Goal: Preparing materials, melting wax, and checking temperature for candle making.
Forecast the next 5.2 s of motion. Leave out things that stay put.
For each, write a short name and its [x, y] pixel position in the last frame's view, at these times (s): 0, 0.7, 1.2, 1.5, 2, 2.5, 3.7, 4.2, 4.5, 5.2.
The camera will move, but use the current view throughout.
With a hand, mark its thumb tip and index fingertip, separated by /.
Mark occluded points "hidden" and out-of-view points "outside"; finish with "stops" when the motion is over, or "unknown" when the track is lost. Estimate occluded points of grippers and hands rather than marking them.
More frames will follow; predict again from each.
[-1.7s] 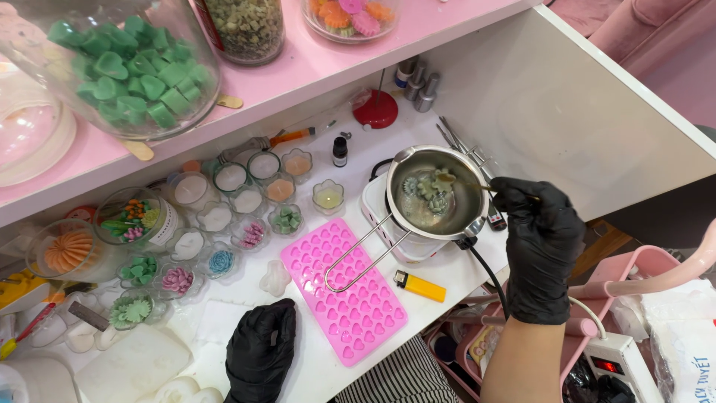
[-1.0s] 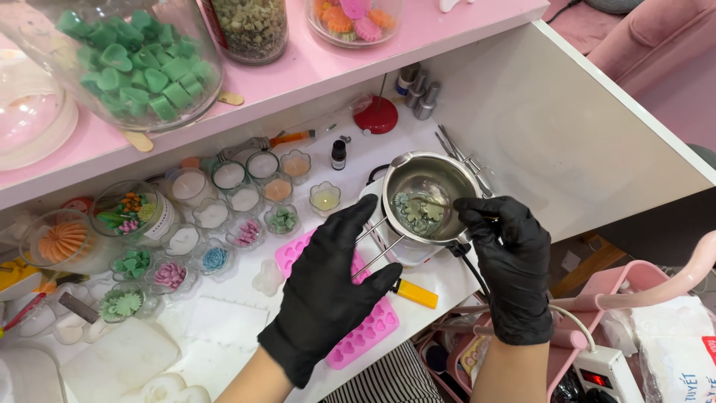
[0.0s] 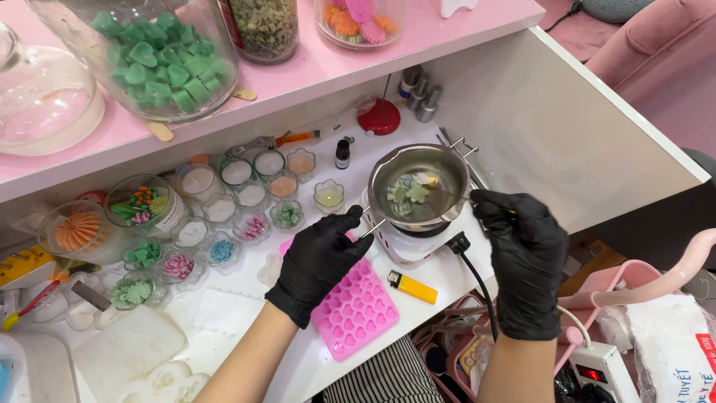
steel melting pot with wire handle: [418, 187] [433, 191] [424, 186] [433, 185] [438, 187] stops
gold stirring spoon: [465, 198] [475, 209] [482, 205] [483, 193] [493, 197] [490, 190] [456, 188] [458, 205] [493, 219] [463, 224]
yellow lighter: [413, 288] [413, 288] [413, 288] [413, 288] [413, 288] [413, 288] [413, 288] [413, 288] [413, 288] [426, 304]
left hand: [368, 243]/[362, 209] [380, 237]/[384, 195] [372, 240]/[364, 205] [382, 236]/[372, 204] [394, 246]/[387, 204] [394, 252]/[384, 203] [294, 266]/[299, 247] [297, 267]/[301, 248] [298, 273]/[302, 253] [299, 281]/[300, 264]
right hand: [477, 212]/[479, 197] [499, 217]/[504, 204] [509, 216]/[515, 204] [505, 205]/[508, 191] [520, 202]/[515, 197] [511, 190]/[507, 185] [479, 203]/[472, 189] [473, 209]/[469, 203] [497, 224]/[504, 202] [437, 318]/[441, 306]

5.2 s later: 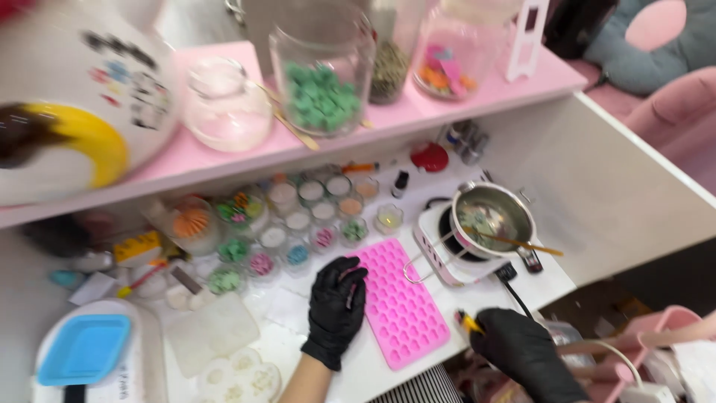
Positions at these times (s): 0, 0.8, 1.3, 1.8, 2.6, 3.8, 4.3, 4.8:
yellow lighter: [470, 324] [243, 258] [584, 102] [552, 72] [544, 64] hidden hidden hidden
white paper wipe: [288, 309] [288, 309] [288, 309] [288, 309] [288, 309] [307, 322] [219, 309] [166, 279]
left hand: [360, 285]/[364, 270] [246, 277]/[213, 247] [263, 306]/[250, 279] [264, 293]/[260, 272] [265, 309]/[261, 291] [236, 387]/[213, 362] [198, 335]/[178, 318] [122, 273]/[75, 242]
right hand: [477, 341]/[481, 331] [284, 276]/[270, 239] [583, 127]/[592, 104] [557, 85]/[558, 71] [488, 245]/[482, 237] [324, 330]/[316, 315] [340, 336]/[326, 333] [379, 309]/[366, 304]

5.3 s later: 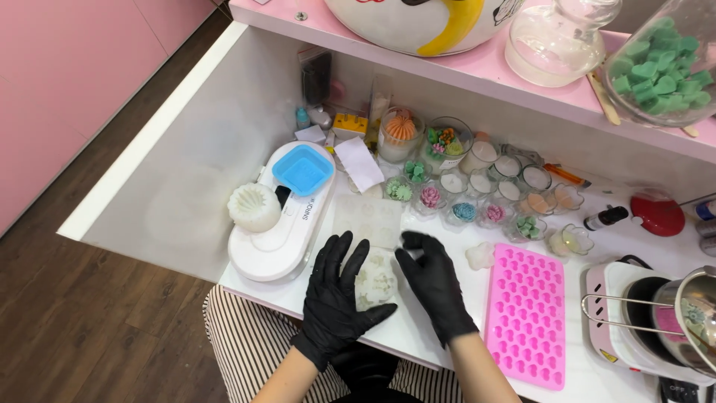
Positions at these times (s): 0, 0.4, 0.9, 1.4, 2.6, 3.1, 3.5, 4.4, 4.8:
white flower-shaped silicone mold: [371, 280] [365, 278] [365, 275] [366, 276] [364, 245] [355, 243] stops
translucent rectangular silicone mold: [368, 221] [362, 216] [408, 227] [425, 242] [433, 243] stops
flower-shaped glass with yellow wax: [572, 241] [572, 241] [572, 241] [572, 241] [572, 241] [572, 241] [577, 239] [511, 270] [475, 292]
left hand: [392, 306]/[366, 242] [389, 308]/[353, 251] [382, 301]/[354, 256] [382, 300]/[357, 257] [400, 280]/[405, 233] [550, 261]/[563, 225] [579, 270]/[561, 220] [526, 297]/[500, 251] [481, 314]/[467, 275]
right hand: [400, 254]/[405, 238] [376, 231]/[395, 225] [428, 251]/[439, 241] [437, 262]/[450, 252] [438, 276]/[447, 259] [546, 301]/[547, 289] [528, 304]/[538, 296] [531, 298]/[535, 287] [508, 296]/[509, 281]

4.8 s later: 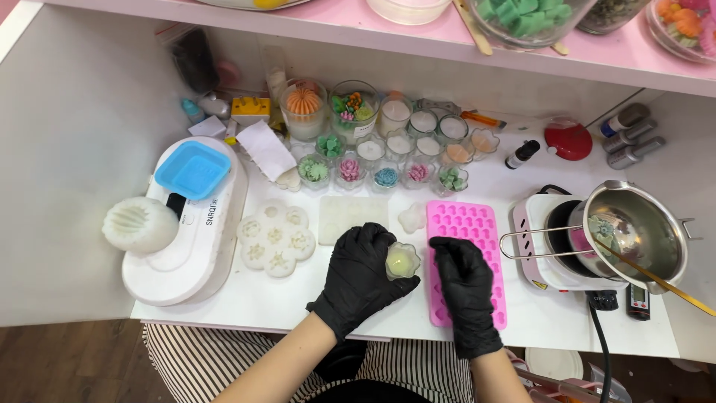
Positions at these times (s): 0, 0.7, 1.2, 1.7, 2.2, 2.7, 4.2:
flower-shaped glass with yellow wax: [402, 261] [406, 262] [406, 262] [405, 262] [405, 262] [407, 264] [519, 155]
left hand: [411, 281]/[391, 245] [414, 251]/[401, 215] [424, 256]/[397, 219] [418, 258]/[395, 222] [413, 254]/[395, 222] [403, 252]/[394, 216] [524, 180]/[536, 129]
right hand: [441, 255]/[439, 240] [444, 246]/[416, 224] [433, 249]/[413, 225] [430, 256]/[412, 225] [430, 256]/[412, 223] [451, 246]/[422, 220] [451, 245]/[418, 226]

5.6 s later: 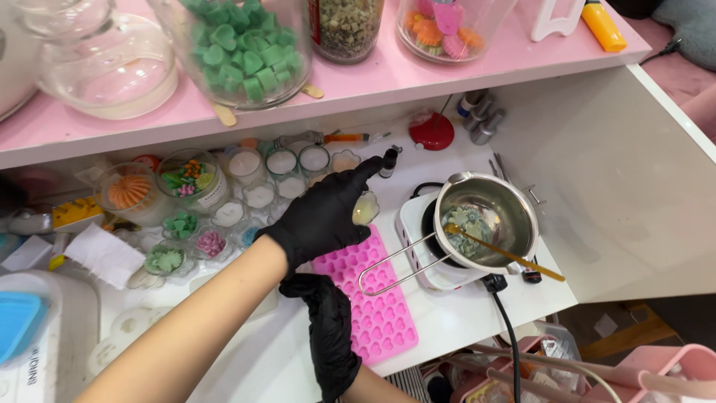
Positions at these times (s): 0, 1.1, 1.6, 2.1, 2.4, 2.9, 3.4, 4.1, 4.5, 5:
flower-shaped glass with yellow wax: [364, 207] [398, 353] [549, 308] [553, 293] [564, 290] stops
digital probe thermometer: [530, 272] [530, 272] [530, 272] [530, 272] [530, 272] [530, 272] [530, 272] [526, 267] [535, 271] outside
left hand: [363, 233]/[385, 157] [361, 400]/[351, 312] [293, 329]/[293, 296] [288, 325]/[295, 306] [283, 324]/[290, 310] [278, 318]/[284, 308] [277, 322]/[288, 307] [279, 326]/[293, 311] [283, 326]/[292, 311] [288, 330]/[291, 304]
right hand: [316, 290]/[293, 284] [380, 374]/[425, 326] [519, 308]/[577, 302] [526, 290]/[589, 291] [537, 292]/[597, 293] [546, 297]/[616, 301] [512, 292]/[520, 282] [506, 269]/[518, 255] [521, 274]/[532, 266] outside

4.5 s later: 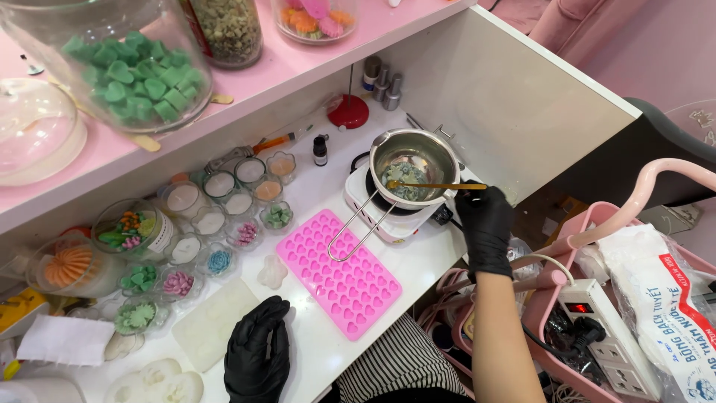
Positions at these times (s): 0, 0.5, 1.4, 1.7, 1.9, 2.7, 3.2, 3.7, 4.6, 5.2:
digital probe thermometer: [472, 188] [654, 189] [420, 261] [405, 263] [395, 258] [402, 246] [410, 237] [600, 120] [515, 113] [502, 116]
left hand: [281, 325]/[283, 306] [284, 320]/[277, 295] [344, 288]/[374, 257] [321, 277]/[346, 239] [302, 269]/[326, 228] [318, 248]/[342, 221] [325, 240]/[355, 220] [265, 269]/[279, 249] [289, 287]/[290, 270] [287, 286]/[289, 270]
right hand: [463, 195]/[469, 185] [669, 209]/[647, 202] [409, 256]/[422, 237] [446, 242]/[415, 234] [440, 250]/[401, 234] [423, 246]/[405, 228] [432, 235]/[417, 223] [639, 124]/[609, 116] [542, 96]/[534, 77] [526, 103]/[514, 87]

